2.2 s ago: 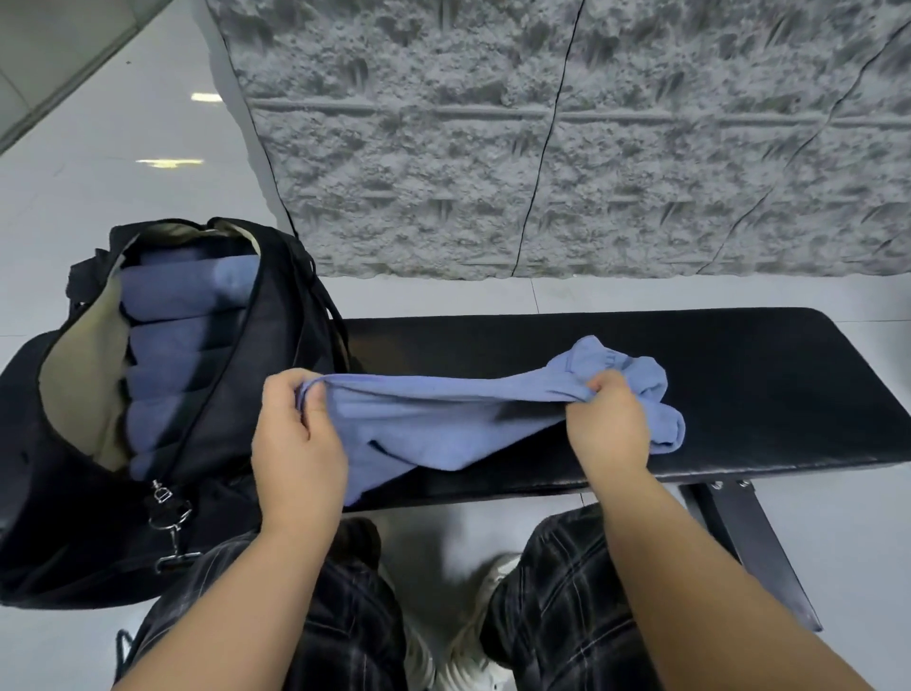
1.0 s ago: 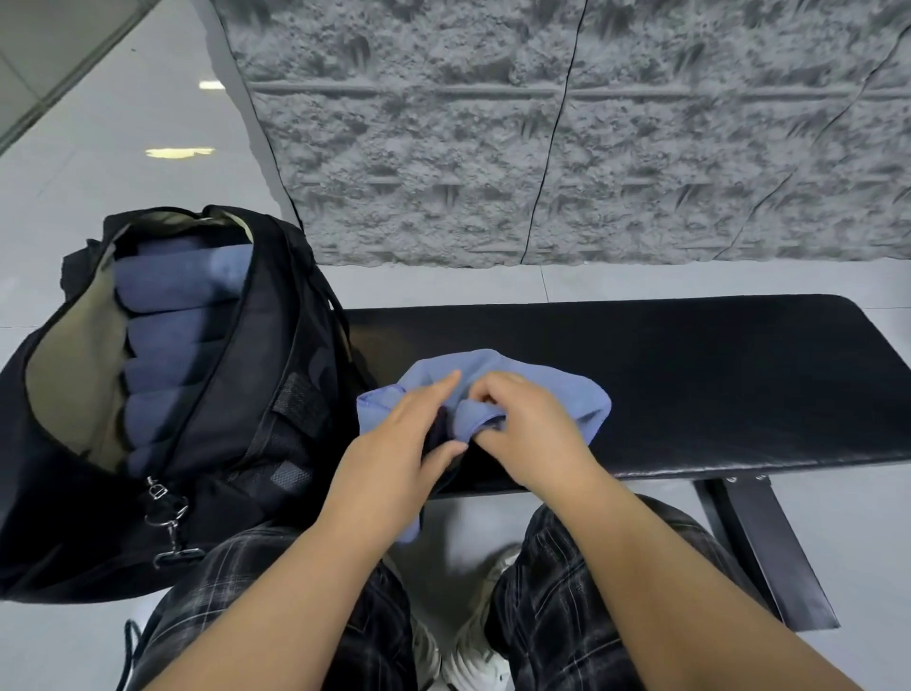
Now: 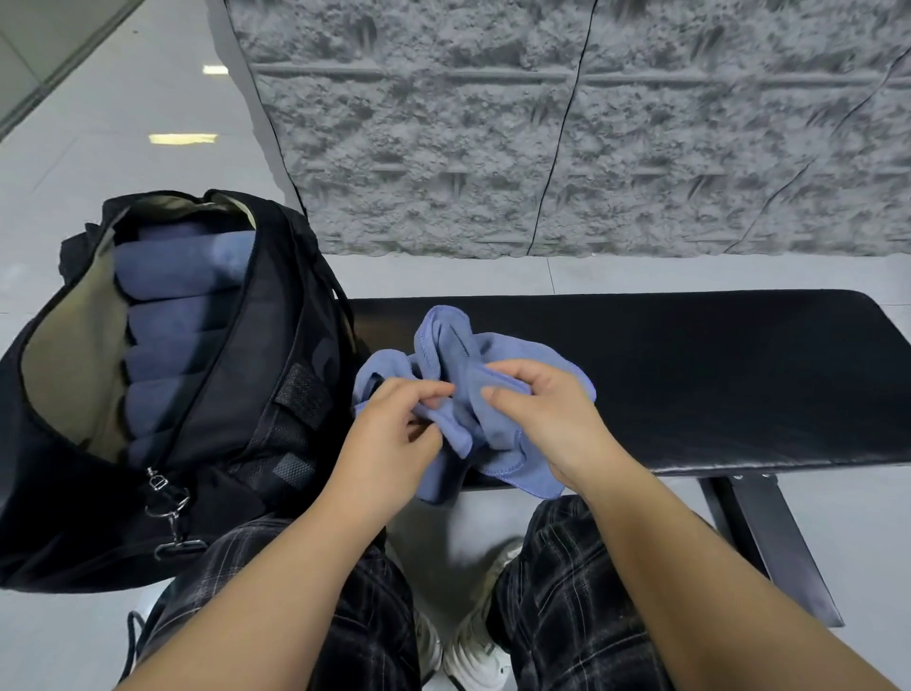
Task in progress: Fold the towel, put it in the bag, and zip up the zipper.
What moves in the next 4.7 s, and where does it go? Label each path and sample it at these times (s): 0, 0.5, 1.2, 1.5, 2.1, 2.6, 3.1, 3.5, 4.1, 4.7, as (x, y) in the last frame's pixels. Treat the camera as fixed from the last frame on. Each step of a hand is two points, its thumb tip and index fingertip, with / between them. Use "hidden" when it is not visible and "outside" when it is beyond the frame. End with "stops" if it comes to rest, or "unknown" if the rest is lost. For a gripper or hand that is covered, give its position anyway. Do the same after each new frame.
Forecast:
blue towel: (470, 396) (472, 399) (463, 400) (464, 395) (523, 382) (641, 325) (670, 351) (431, 409) (396, 521) (405, 594)
left hand: (440, 424)/(459, 390) (443, 398)/(453, 409) (443, 397)/(431, 411) (440, 398)/(424, 409) (439, 434)/(400, 453) (399, 405)/(357, 427) (240, 332)/(218, 344) outside outside outside
right hand: (485, 390)/(473, 375) (459, 402)/(464, 400) (450, 404)/(440, 407) (436, 423)/(442, 411) (622, 286)/(612, 287) (863, 79)/(832, 80) outside outside unknown

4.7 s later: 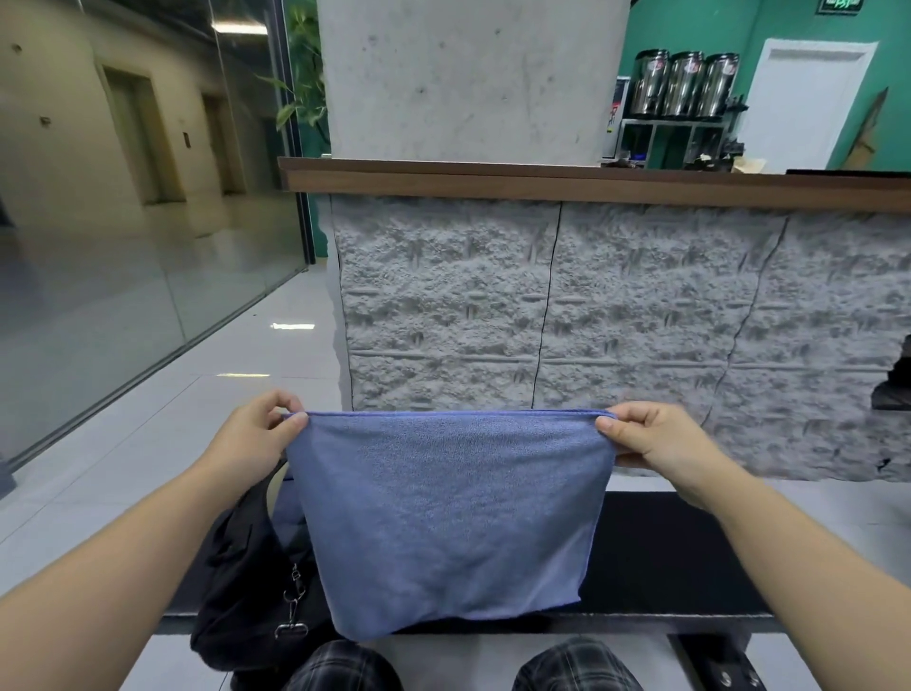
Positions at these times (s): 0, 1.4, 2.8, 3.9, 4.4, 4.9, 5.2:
blue towel: (453, 513) (457, 573) (484, 519) (460, 583) (466, 554) (470, 538) (471, 546)
left hand: (304, 415)/(305, 423) (480, 446)/(479, 443) (429, 467)/(425, 467) (418, 507)/(422, 483) (430, 484)/(425, 484) (437, 454)/(434, 454) (439, 474)/(429, 453)
right hand: (593, 421)/(589, 428) (471, 442)/(457, 437) (559, 439)/(548, 442) (522, 502)/(517, 505) (513, 483)/(509, 486) (513, 457)/(508, 458) (510, 471)/(511, 466)

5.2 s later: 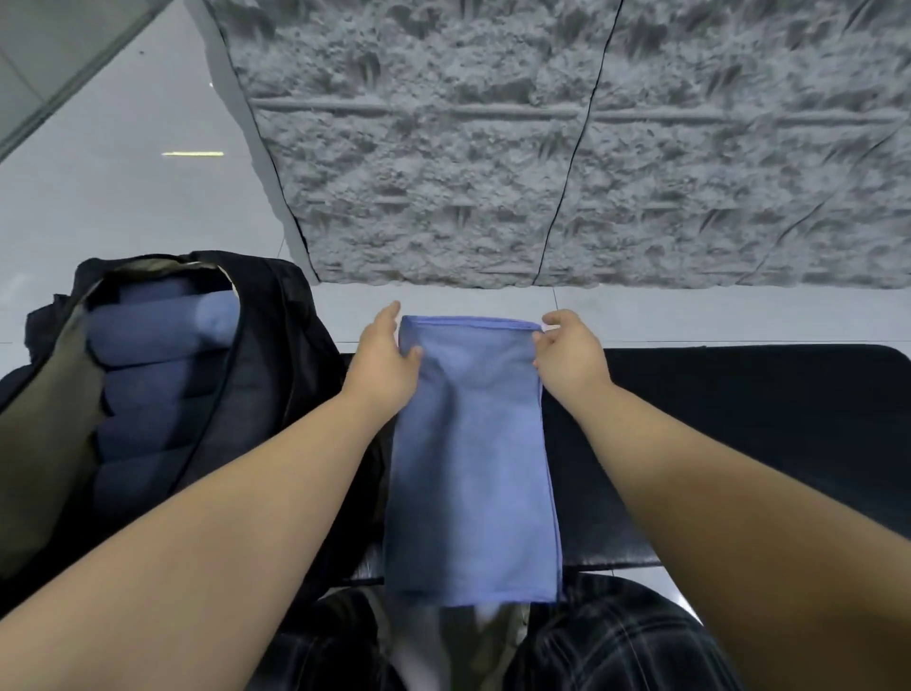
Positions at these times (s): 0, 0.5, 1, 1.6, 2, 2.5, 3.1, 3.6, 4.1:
left hand: (414, 343)/(395, 303) (450, 553)/(452, 502) (423, 595)/(431, 554) (425, 571)/(444, 562) (401, 553)/(404, 560) (372, 623)/(415, 583) (398, 572)/(427, 532) (400, 570)/(428, 549) (431, 558)/(450, 532)
right hand: (541, 333)/(540, 321) (528, 516)/(523, 498) (533, 575)/(549, 568) (558, 600)/(529, 555) (536, 545)/(540, 547) (558, 559)/(539, 547) (492, 572)/(508, 521) (530, 522)/(506, 504) (538, 520)/(508, 506)

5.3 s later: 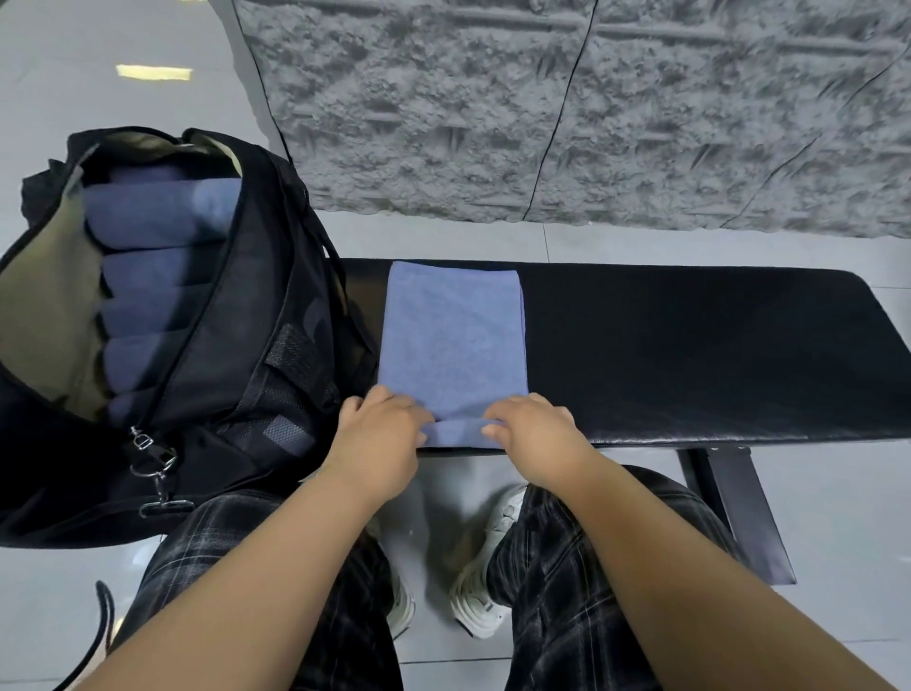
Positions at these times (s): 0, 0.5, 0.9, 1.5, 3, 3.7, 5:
blue towel: (454, 356) (455, 350) (454, 343) (453, 376) (450, 348) (456, 357) (449, 335)
left hand: (419, 418)/(436, 411) (412, 399)/(413, 394) (431, 428)/(438, 414) (441, 418)/(444, 415) (426, 343)/(415, 344) (451, 396)/(436, 346) (429, 332)/(386, 294)
right hand: (486, 417)/(486, 416) (489, 437)/(468, 418) (485, 437)/(466, 405) (487, 420)/(475, 412) (461, 376)/(469, 350) (475, 365)/(479, 355) (438, 354)/(433, 309)

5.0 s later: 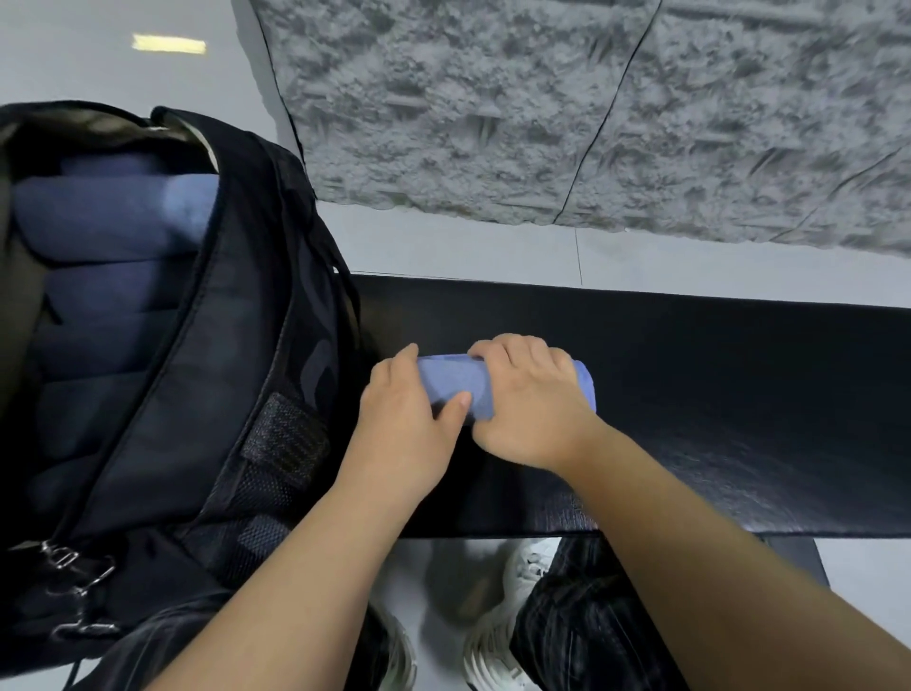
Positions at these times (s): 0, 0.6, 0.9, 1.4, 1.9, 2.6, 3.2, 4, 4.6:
blue towel: (487, 386) (485, 373) (459, 361) (251, 101) outside (81, 261) (60, 272) (68, 259) (3, 280)
black duffel bag: (159, 385) (159, 385) (159, 385) (144, 408) (205, 384) (201, 387) (204, 387) (185, 400) (224, 392)
left hand: (463, 384)/(408, 329) (490, 377)/(480, 377) (503, 368)/(481, 316) (130, 205)/(140, 160) outside outside outside outside outside
right hand: (472, 410)/(466, 347) (468, 386)/(489, 380) (463, 379)/(492, 392) (256, 154)/(309, 101) (6, 170)/(82, 78) (151, 289)/(134, 237) (162, 272)/(161, 252) (101, 286)/(84, 194) (89, 423)/(70, 285)

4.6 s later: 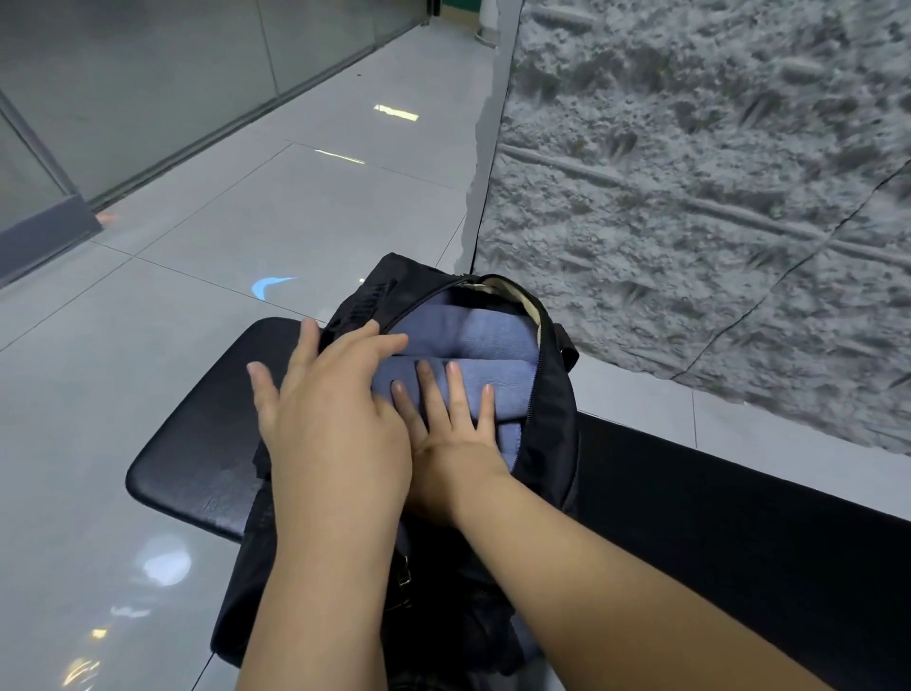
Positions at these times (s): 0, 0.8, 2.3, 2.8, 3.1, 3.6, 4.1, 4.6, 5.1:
blue towel: (453, 388) (447, 408) (447, 408) (447, 408) (447, 408) (447, 408) hidden hidden hidden
black duffel bag: (420, 470) (407, 459) (415, 450) (413, 451) (415, 451) (416, 446) (418, 459) (425, 461) (427, 472)
left hand: (342, 401)/(392, 330) (385, 486)/(426, 412) (371, 607)/(386, 625) (354, 653)/(384, 605) outside/(397, 633) (419, 646)/(386, 650) outside (479, 525)/(415, 523) (483, 414)/(450, 432)
right hand: (374, 478)/(398, 372) (442, 551)/(458, 540) outside (415, 677)/(438, 659) (401, 661)/(423, 637) (415, 606)/(443, 633) (489, 411)/(498, 423) (483, 362)/(497, 382) (487, 362)/(490, 382)

